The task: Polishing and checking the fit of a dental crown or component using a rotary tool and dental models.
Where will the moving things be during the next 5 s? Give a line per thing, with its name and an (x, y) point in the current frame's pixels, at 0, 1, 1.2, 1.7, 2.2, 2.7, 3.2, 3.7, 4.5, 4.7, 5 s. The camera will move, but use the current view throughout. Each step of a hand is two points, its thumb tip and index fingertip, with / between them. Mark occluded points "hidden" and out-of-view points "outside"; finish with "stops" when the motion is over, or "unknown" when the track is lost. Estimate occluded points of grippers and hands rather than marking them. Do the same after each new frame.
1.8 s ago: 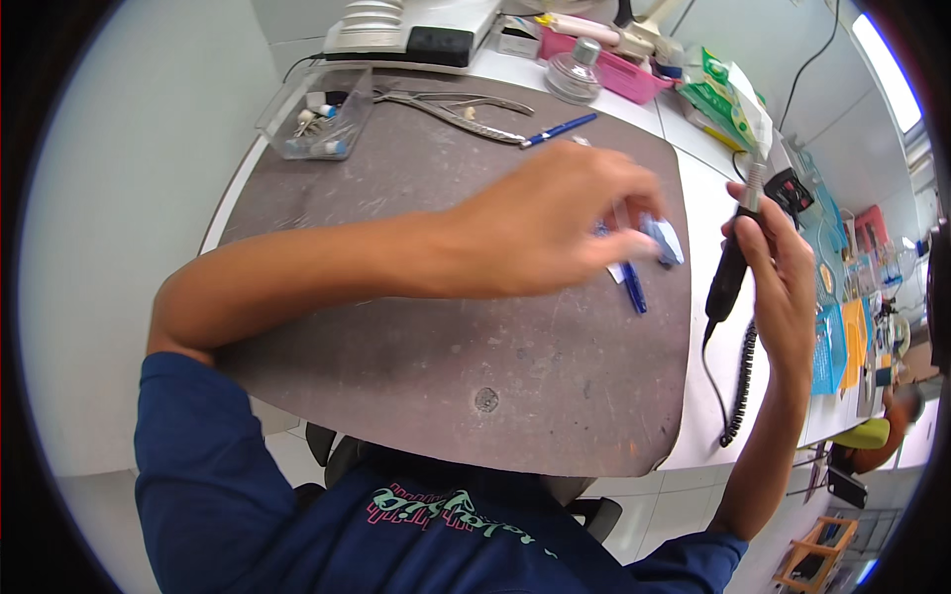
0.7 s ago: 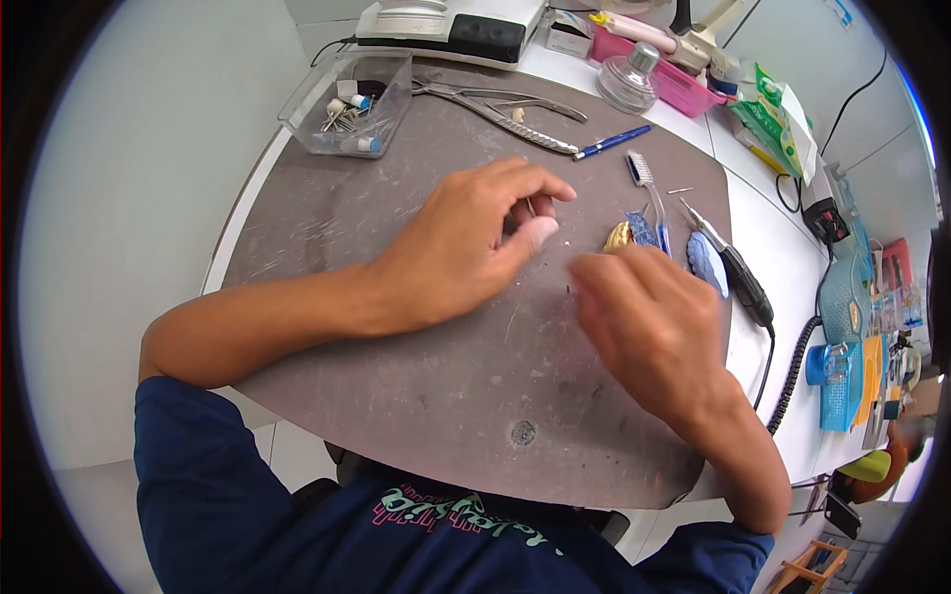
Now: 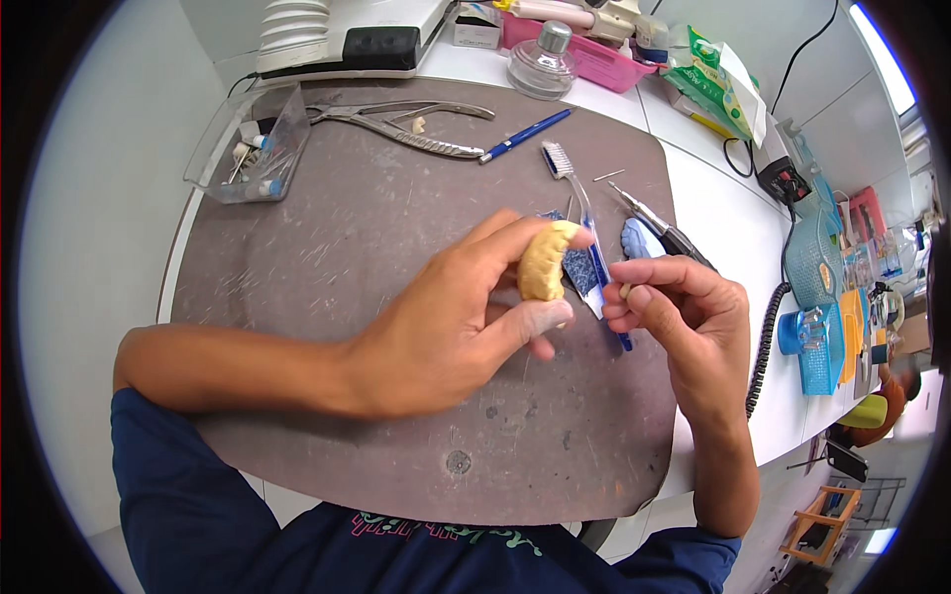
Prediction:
yellow dental model: (544, 264) (558, 303) (560, 304) (561, 303) (561, 305) (561, 306) (560, 304) (550, 283) (560, 287) stops
blue dental model: (640, 244) (640, 244) (640, 244) (640, 244) (640, 244) (640, 244) (640, 244) (645, 251) (627, 280) (614, 285) (605, 289)
small ivory dental crown: (626, 291) (579, 329) (579, 331) (578, 333) (578, 336) (577, 338) (568, 322) (558, 306) (574, 308) hidden hidden
left hand: (567, 322)/(582, 243) (546, 351)/(552, 250) (545, 355)/(553, 253) (547, 353)/(557, 252) (550, 358)/(557, 254) (550, 358)/(560, 254) (548, 359)/(564, 254) (539, 310)/(560, 232) (556, 322)/(567, 249) (557, 321)/(566, 254) (558, 325)/(566, 258)
right hand: (636, 292)/(616, 269) (585, 340)/(588, 315) (584, 345)/(587, 317) (590, 334)/(583, 314) (584, 343)/(578, 327) (582, 346)/(580, 323) (580, 344)/(586, 316) (660, 273)/(672, 247) (623, 313)/(638, 246) (612, 315)/(623, 254) (605, 317)/(618, 260)

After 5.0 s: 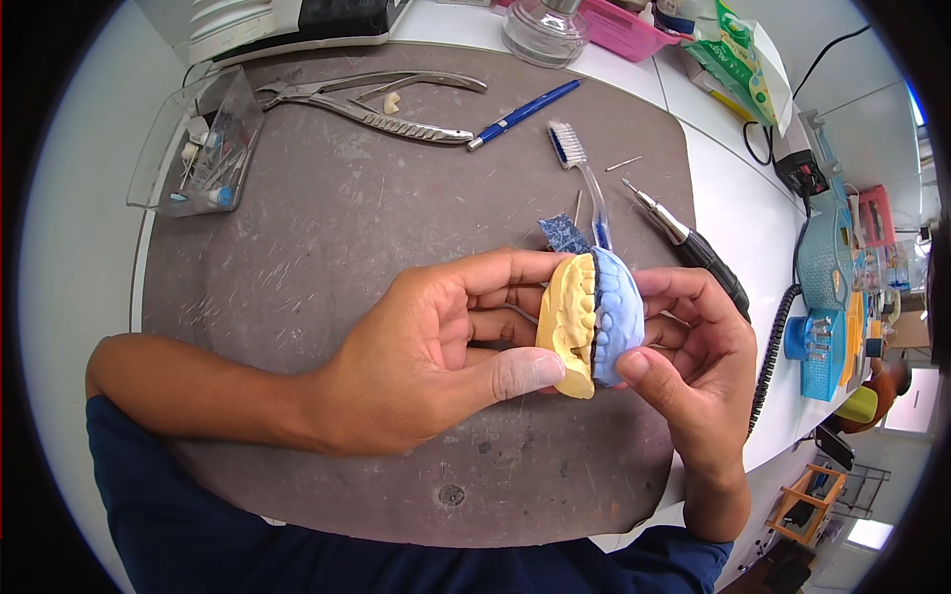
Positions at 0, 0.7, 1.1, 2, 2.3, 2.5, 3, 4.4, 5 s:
yellow dental model: (568, 322) (568, 324) (567, 327) (574, 325) (575, 325) (572, 327) (568, 331) (559, 328) (558, 339)
blue dental model: (617, 316) (616, 319) (613, 319) (616, 321) (622, 322) (622, 325) (616, 327) (608, 325) (604, 335)
left hand: (562, 375)/(573, 273) (564, 377)/(572, 278) (564, 381)/(568, 279) (559, 382)/(580, 267) (561, 391)/(587, 281) (559, 395)/(588, 294) (553, 411)/(570, 299) (547, 401)/(567, 263) (545, 412)/(568, 290)
right hand: (615, 355)/(633, 278) (610, 369)/(633, 280) (600, 374)/(621, 284) (600, 383)/(615, 263) (605, 377)/(624, 263) (600, 381)/(620, 265) (595, 391)/(618, 272) (590, 383)/(612, 276) (586, 393)/(601, 285)

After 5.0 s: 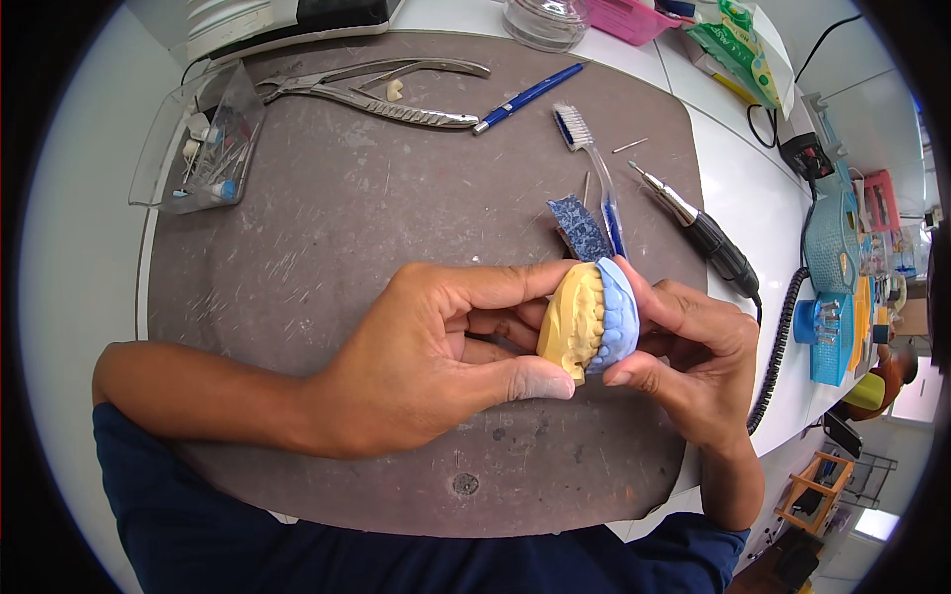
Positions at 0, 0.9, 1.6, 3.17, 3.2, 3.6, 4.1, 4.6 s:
black corded rotary handpiece: (704, 233) (704, 233) (704, 233) (809, 215) (840, 227) (789, 387) (656, 439) (647, 438)
yellow dental model: (572, 321) (561, 299) (554, 335) (567, 334) stops
blue dental model: (618, 316) (674, 251) (668, 256) stops
small ivory dental crown: hidden (572, 330) (561, 344) (553, 329) (554, 329) (550, 324) (558, 334) (560, 337)
left hand: (561, 396)/(580, 272) (555, 347)/(581, 260) (533, 354)/(560, 328) (528, 359)/(556, 313) (528, 360)/(555, 314) (533, 348)/(552, 306) (542, 355)/(565, 315) (537, 360)/(569, 322)
right hand: (601, 377)/(613, 266) (682, 284)/(693, 230) (589, 371)/(610, 340) (786, 275)/(819, 224) (817, 280)/(853, 236) (848, 469)/(795, 329) (575, 423)/(623, 372) (565, 421)/(617, 381)

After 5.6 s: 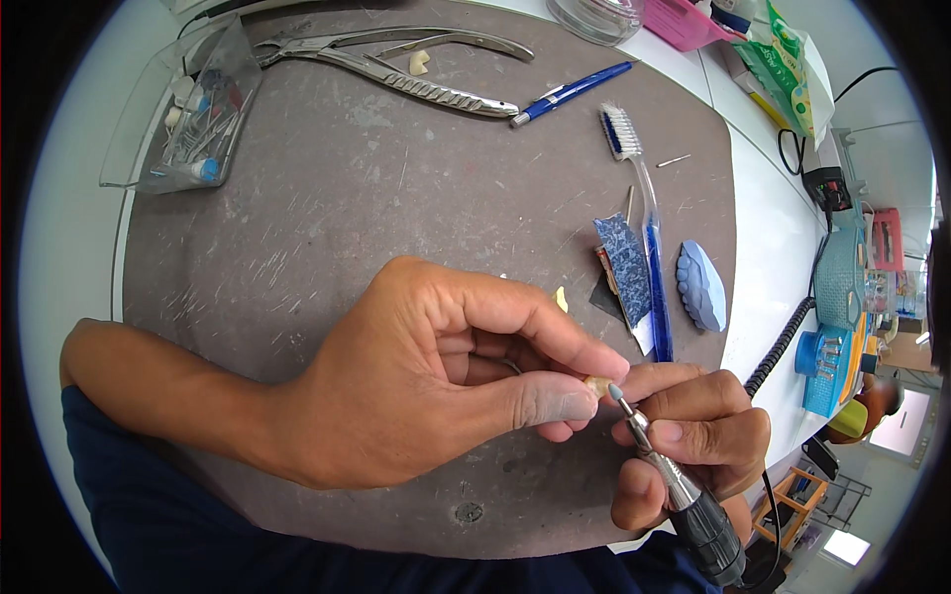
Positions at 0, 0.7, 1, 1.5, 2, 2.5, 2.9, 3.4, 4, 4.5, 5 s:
black corded rotary handpiece: (682, 493) (684, 488) (677, 489) (676, 489) (685, 484) (689, 481) (693, 477) (664, 490) stops
right hand: (586, 477)/(652, 430) (584, 484)/(653, 430) (579, 479)/(643, 431) (577, 473)/(641, 426) (581, 468)/(651, 419) (594, 461)/(659, 418) (604, 456)/(668, 416) (574, 456)/(635, 420) (579, 461)/(636, 421) (575, 467)/(636, 423) (576, 469)/(635, 423)

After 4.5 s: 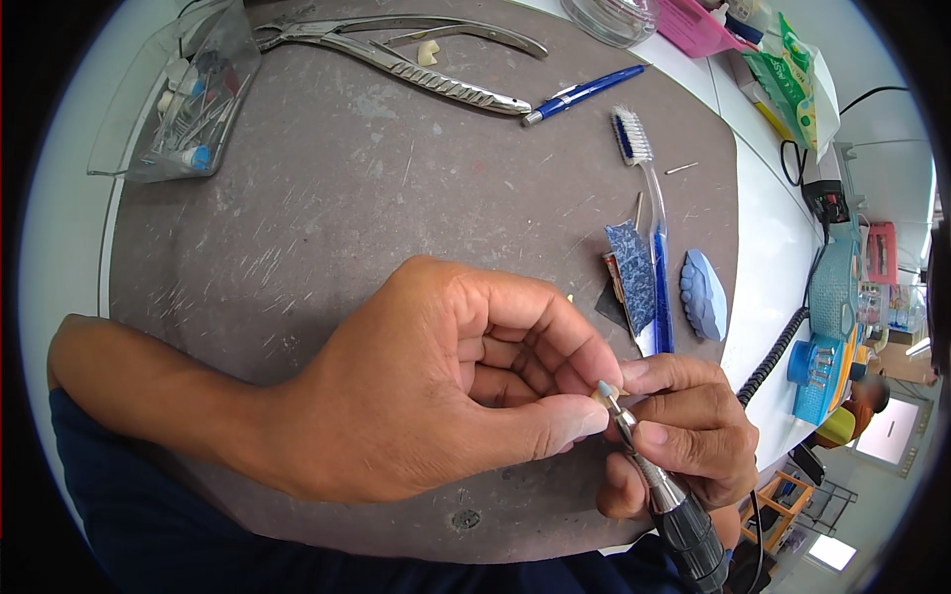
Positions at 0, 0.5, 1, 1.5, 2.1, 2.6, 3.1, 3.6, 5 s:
black corded rotary handpiece: (669, 497) (671, 497) (678, 494) (786, 437) (741, 236) (746, 242) stops
yellow dental model: (585, 369) (585, 369) (585, 369) (585, 369) (585, 369) (585, 369) (579, 358) (588, 358) (612, 334)
blue dental model: (703, 297) (703, 297) (703, 297) (703, 297) (703, 297) (703, 297) (703, 297) (703, 297) (708, 341)
small ivory dental crown: (602, 395) (601, 394) (603, 391) (582, 390) (590, 367) (597, 349) hidden hidden hidden
left hand: (588, 429)/(597, 380) (585, 427)/(600, 380) (580, 427)/(594, 377) (565, 406)/(592, 377) (572, 319)/(584, 309) (568, 355)/(600, 282) (516, 365)/(561, 330) (560, 389)/(616, 337) (611, 376)/(633, 282)
right hand: (578, 476)/(641, 434) (579, 478)/(640, 434) (581, 468)/(642, 430) (745, 401)/(756, 362) (734, 269)/(756, 253) (638, 373)/(660, 338) (636, 379)/(644, 361) (631, 391)/(642, 381) (669, 402)/(719, 281)

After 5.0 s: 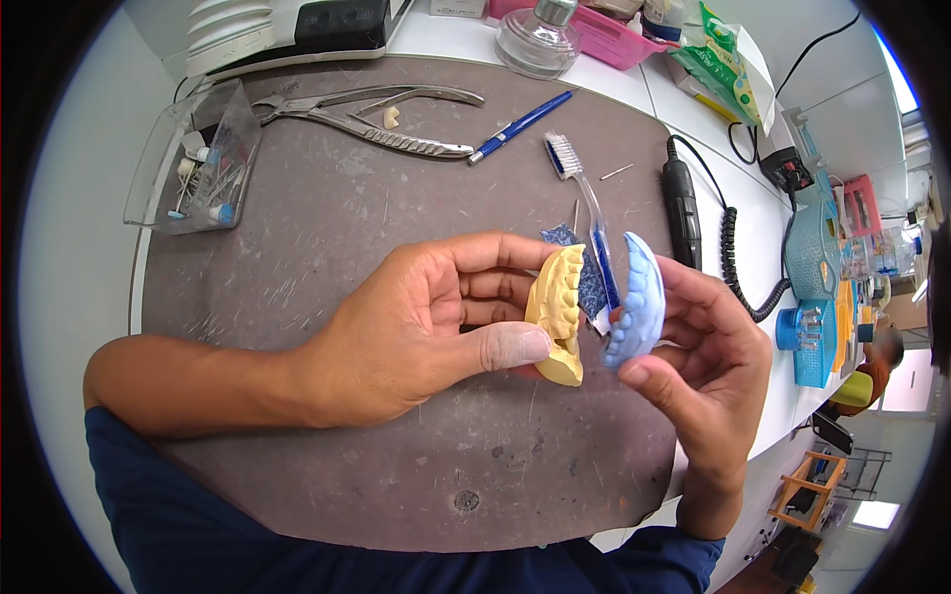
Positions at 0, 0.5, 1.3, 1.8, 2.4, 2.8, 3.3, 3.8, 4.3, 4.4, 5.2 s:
yellow dental model: (556, 312) (560, 316) (561, 325) (567, 329) (560, 333) (559, 333) (554, 332) (553, 330) (553, 335) (554, 335) (542, 319)
blue dental model: (639, 303) (608, 309) (604, 322) (607, 329) (599, 335) (599, 333) (595, 334) (596, 333) (595, 338) (596, 338) (657, 297)
left hand: (552, 341)/(572, 270) (553, 353)/(566, 271) (550, 375)/(562, 285) (557, 379)/(564, 290) (548, 396)/(560, 300) (544, 398)/(560, 298) (548, 389)/(559, 299) (547, 383)/(556, 291) (540, 400)/(552, 300) (542, 404)/(555, 303) (536, 364)/(559, 274)
right hand: (621, 364)/(650, 256) (597, 374)/(619, 266) (589, 387)/(607, 282) (588, 384)/(611, 259) (580, 401)/(605, 266) (580, 398)/(601, 270) (573, 395)/(595, 270) (566, 414)/(596, 271) (564, 417)/(595, 275) (565, 419)/(593, 277) (640, 353)/(677, 231)

